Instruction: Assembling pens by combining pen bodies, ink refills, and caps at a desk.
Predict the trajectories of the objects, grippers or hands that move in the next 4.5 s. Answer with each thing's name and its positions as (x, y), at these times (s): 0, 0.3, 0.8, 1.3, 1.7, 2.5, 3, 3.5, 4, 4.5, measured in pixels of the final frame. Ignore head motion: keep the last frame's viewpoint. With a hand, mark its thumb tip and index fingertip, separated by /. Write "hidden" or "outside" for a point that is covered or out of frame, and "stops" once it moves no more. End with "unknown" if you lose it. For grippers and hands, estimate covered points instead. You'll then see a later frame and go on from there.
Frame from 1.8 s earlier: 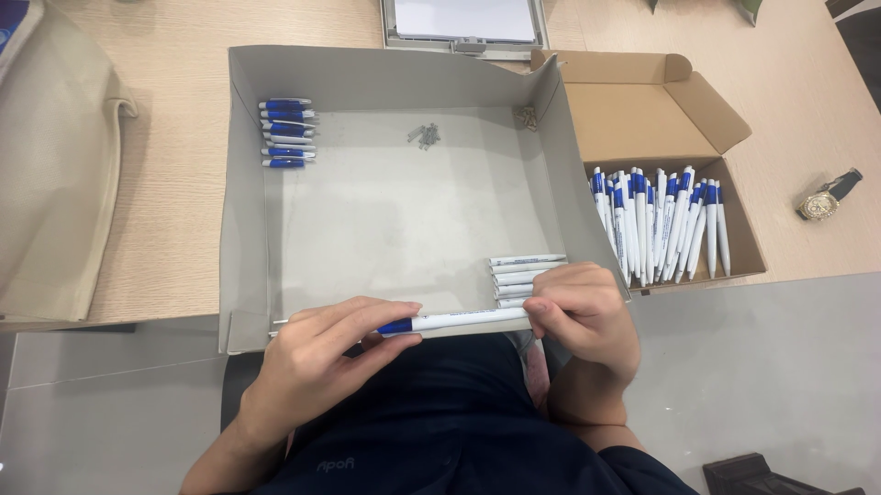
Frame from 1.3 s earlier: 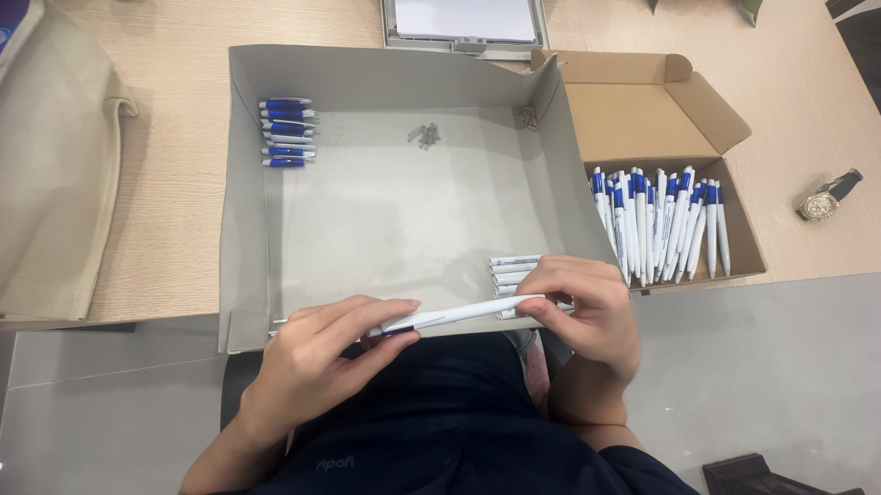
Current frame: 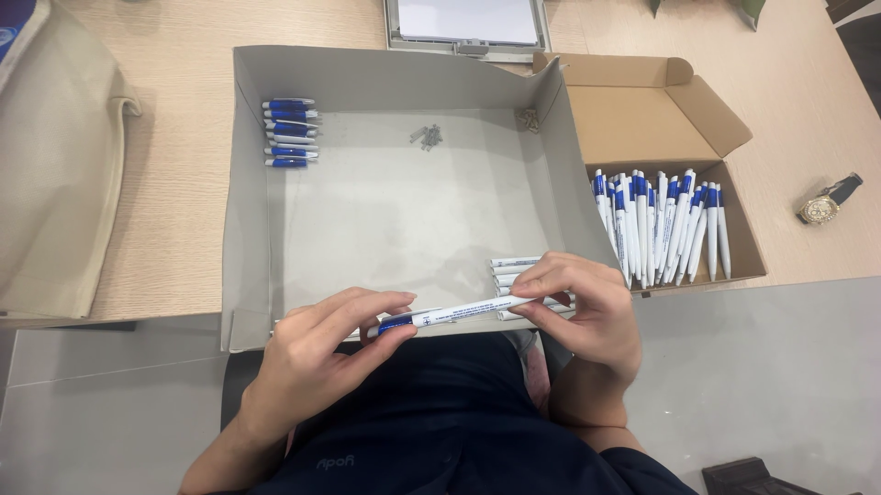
white pen with blue top: (454, 312) (455, 312) (454, 313) (452, 313) (457, 335) (666, 167) (678, 179) (666, 185) hidden hidden
thin white ink refill: hidden hidden hidden hidden hidden (338, 312) (338, 312) (341, 315) (345, 318) (390, 224)
left hand: (410, 331)/(405, 306) (411, 331)/(407, 306) (411, 333)/(404, 306) (411, 331)/(402, 307) (432, 349)/(432, 325) (348, 298)/(338, 272) (318, 310)/(310, 307) (324, 324)/(309, 321) (317, 304)/(310, 318) (363, 232)/(367, 228)
right hand: (513, 302)/(522, 298) (510, 305)/(520, 299) (510, 308)/(519, 301) (508, 307)/(512, 300) (483, 355)/(474, 320) (657, 171)/(645, 140) (669, 177)/(664, 157) (667, 191)/(659, 157) (672, 184)/(673, 166) (597, 217)/(583, 209)

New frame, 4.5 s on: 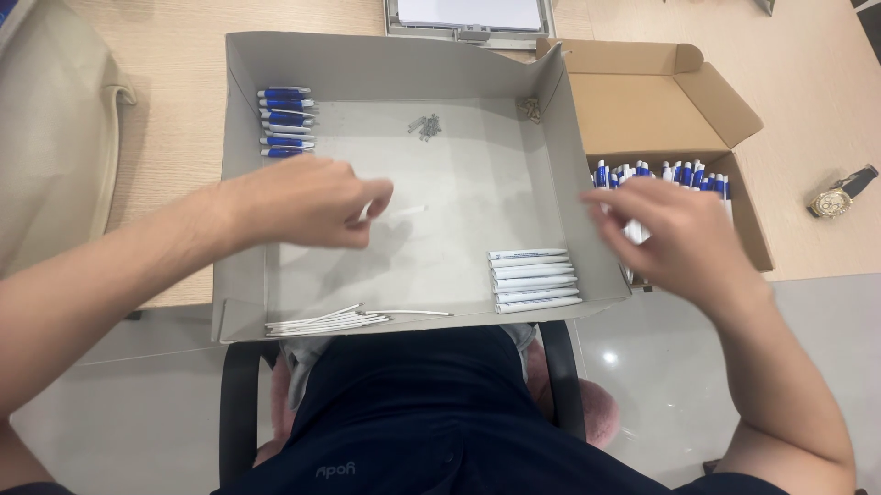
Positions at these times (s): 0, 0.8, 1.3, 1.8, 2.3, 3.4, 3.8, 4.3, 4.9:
thin white ink refill: (385, 214) (423, 108) (424, 100) (424, 87) (425, 92) (447, 217) (464, 311) (446, 305) (450, 312)
white pen barrel: (527, 253) (527, 253) (527, 253) (505, 243) (507, 231) (495, 294) (506, 326) (549, 316) (536, 328)
left hand: (358, 223)/(363, 219) (411, 120)/(396, 118) (402, 111)/(388, 120) (397, 102)/(393, 106) (392, 104)/(385, 112) (420, 267)/(429, 273) (452, 320)/(456, 287) (407, 303)/(438, 294) (407, 306)/(440, 296)
right hand: (597, 209)/(584, 201) (524, 245)/(529, 254) (542, 238)/(528, 252) (540, 237)/(525, 251) (513, 241)/(519, 243) (473, 279)/(453, 263) (479, 297)/(475, 299) (512, 295)/(494, 291) (498, 304)/(483, 301)

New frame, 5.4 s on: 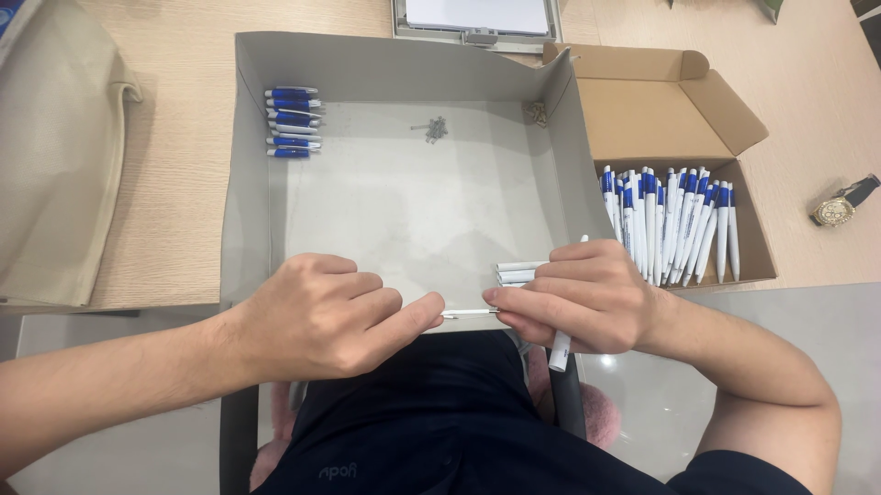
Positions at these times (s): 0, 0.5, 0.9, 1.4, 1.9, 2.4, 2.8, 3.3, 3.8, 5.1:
thin white ink refill: (457, 312) (460, 312) (436, 316) (449, 320) (445, 296) (456, 290) (446, 307) hidden hidden hidden
white pen barrel: (564, 333) (558, 338) (543, 343) (532, 340) (505, 314) (483, 292) (473, 304) (490, 301) (467, 284) hidden
small metal spring: (491, 311) (485, 312) (481, 313) (475, 315) (456, 295) (464, 290) hidden hidden hidden hidden
left hand: (410, 306)/(442, 298) (418, 306)/(447, 297) (425, 298)/(465, 301) (450, 305)/(441, 319) (416, 286)/(409, 294) (408, 272)/(434, 284) (433, 285)/(454, 298) (464, 300)/(441, 303) (394, 258)/(417, 285) (384, 269)/(402, 301)
right hand: (509, 303)/(490, 300) (503, 304)/(487, 302) (491, 317)/(481, 292) (477, 320)/(469, 291) (488, 286)/(460, 260) (472, 303)/(454, 270) (472, 312)/(466, 289) (475, 330)/(473, 287) (541, 118)/(566, 136) (557, 122)/(542, 138)

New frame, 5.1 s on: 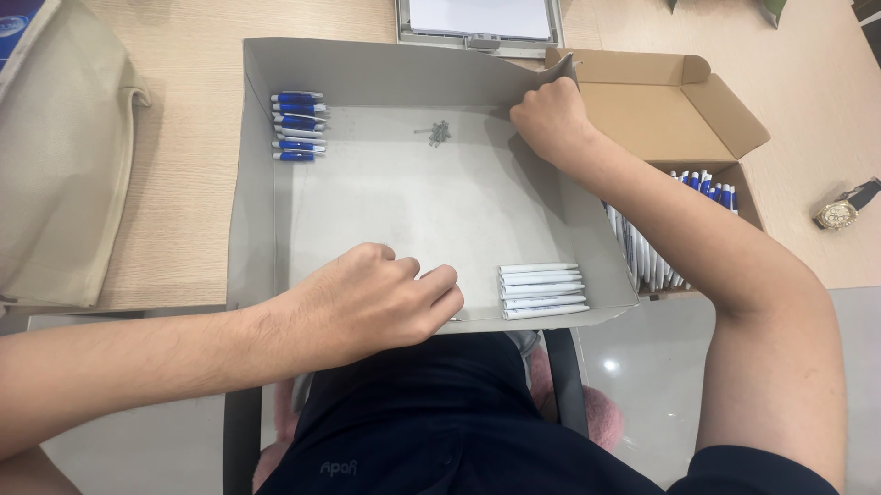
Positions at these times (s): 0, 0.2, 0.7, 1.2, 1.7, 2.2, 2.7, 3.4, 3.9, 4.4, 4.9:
left hand: (390, 271)/(408, 302) (392, 272)/(411, 301) (395, 272)/(408, 304) (395, 271)/(408, 302) (390, 262)/(405, 294) (391, 250)/(411, 270) (433, 260)/(430, 254) (439, 270)/(445, 272) (438, 270)/(438, 279) (428, 266)/(431, 262) (327, 146)/(310, 139)
right hand: (561, 126)/(546, 142) (565, 126)/(547, 143) (561, 130)/(547, 145) (562, 129)/(546, 147) (550, 128)/(545, 144) (523, 131)/(524, 124) (486, 192)/(483, 194) (463, 263)/(455, 264) (453, 263)/(454, 265) (451, 265)/(450, 264) (453, 261)/(426, 255)

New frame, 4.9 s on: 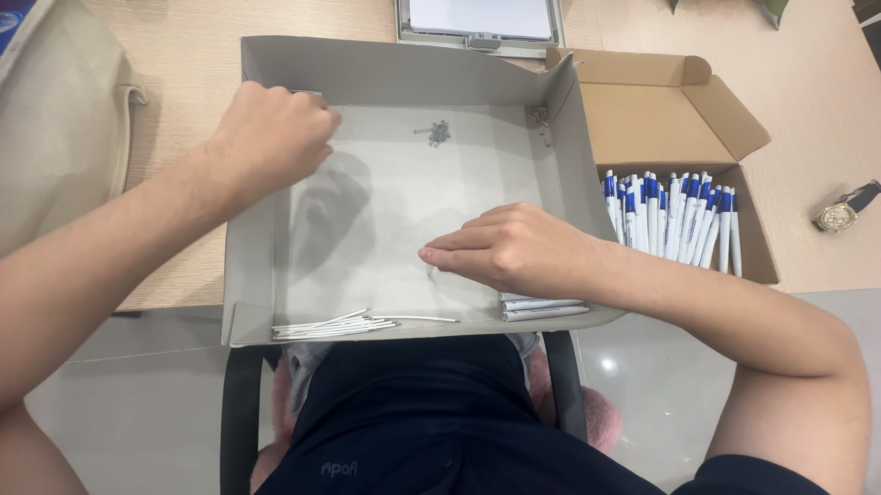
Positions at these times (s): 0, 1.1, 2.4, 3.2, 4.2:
blue pen cap with clicker: hidden hidden (423, 218) (441, 246) (442, 257)
left hand: (323, 144)/(306, 137) (295, 155)/(286, 158) (414, 231)/(400, 220) (433, 253)/(425, 235) (418, 241)/(425, 248)
right hand: (449, 261)/(422, 255) (442, 264)/(447, 276) (458, 241)/(443, 227) (464, 251)/(445, 230) (456, 275)/(444, 249)

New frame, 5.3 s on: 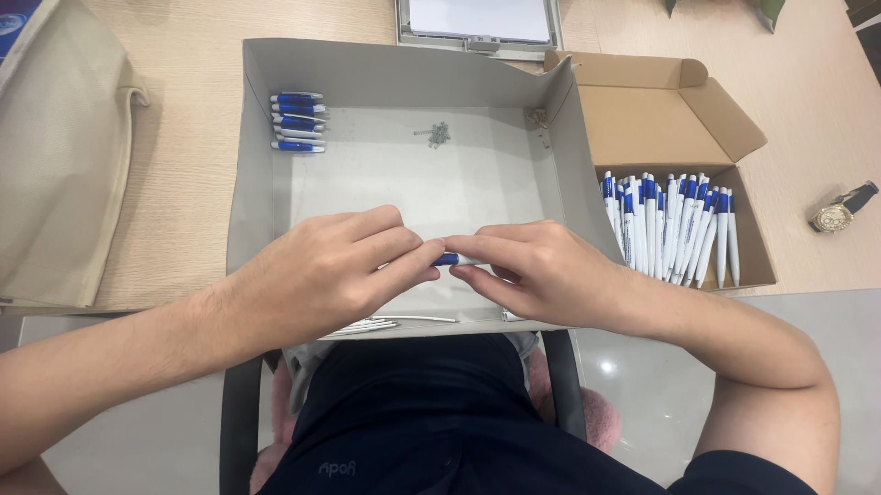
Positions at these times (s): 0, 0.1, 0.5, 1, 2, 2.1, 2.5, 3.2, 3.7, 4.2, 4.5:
white pen barrel: (471, 260) (471, 259) (466, 259) (468, 269) (479, 301) (486, 297) (468, 296) (480, 296) stops
blue pen cap with clicker: (445, 258) (445, 259) (444, 259) (443, 270) (443, 306) (427, 303) (376, 304) (392, 304) (399, 313) (392, 309) (392, 308)
left hand: (435, 264)/(429, 248) (434, 262)/(428, 246) (433, 263)/(435, 245) (419, 254)/(437, 248) (442, 307)/(439, 304) (436, 306)/(433, 291) (397, 304)/(398, 294) (415, 312)/(418, 292) (421, 326)/(422, 295) (412, 322)/(409, 299) (414, 319)/(411, 299)
right hand: (461, 273)/(440, 247) (460, 273)/(440, 247) (463, 273)/(439, 244) (458, 287)/(438, 252) (467, 323)/(434, 265) (487, 324)/(458, 263) (533, 298)/(532, 284) (528, 294)/(524, 293) (540, 280)/(545, 312) (533, 298)/(531, 274) (531, 290)/(533, 278)

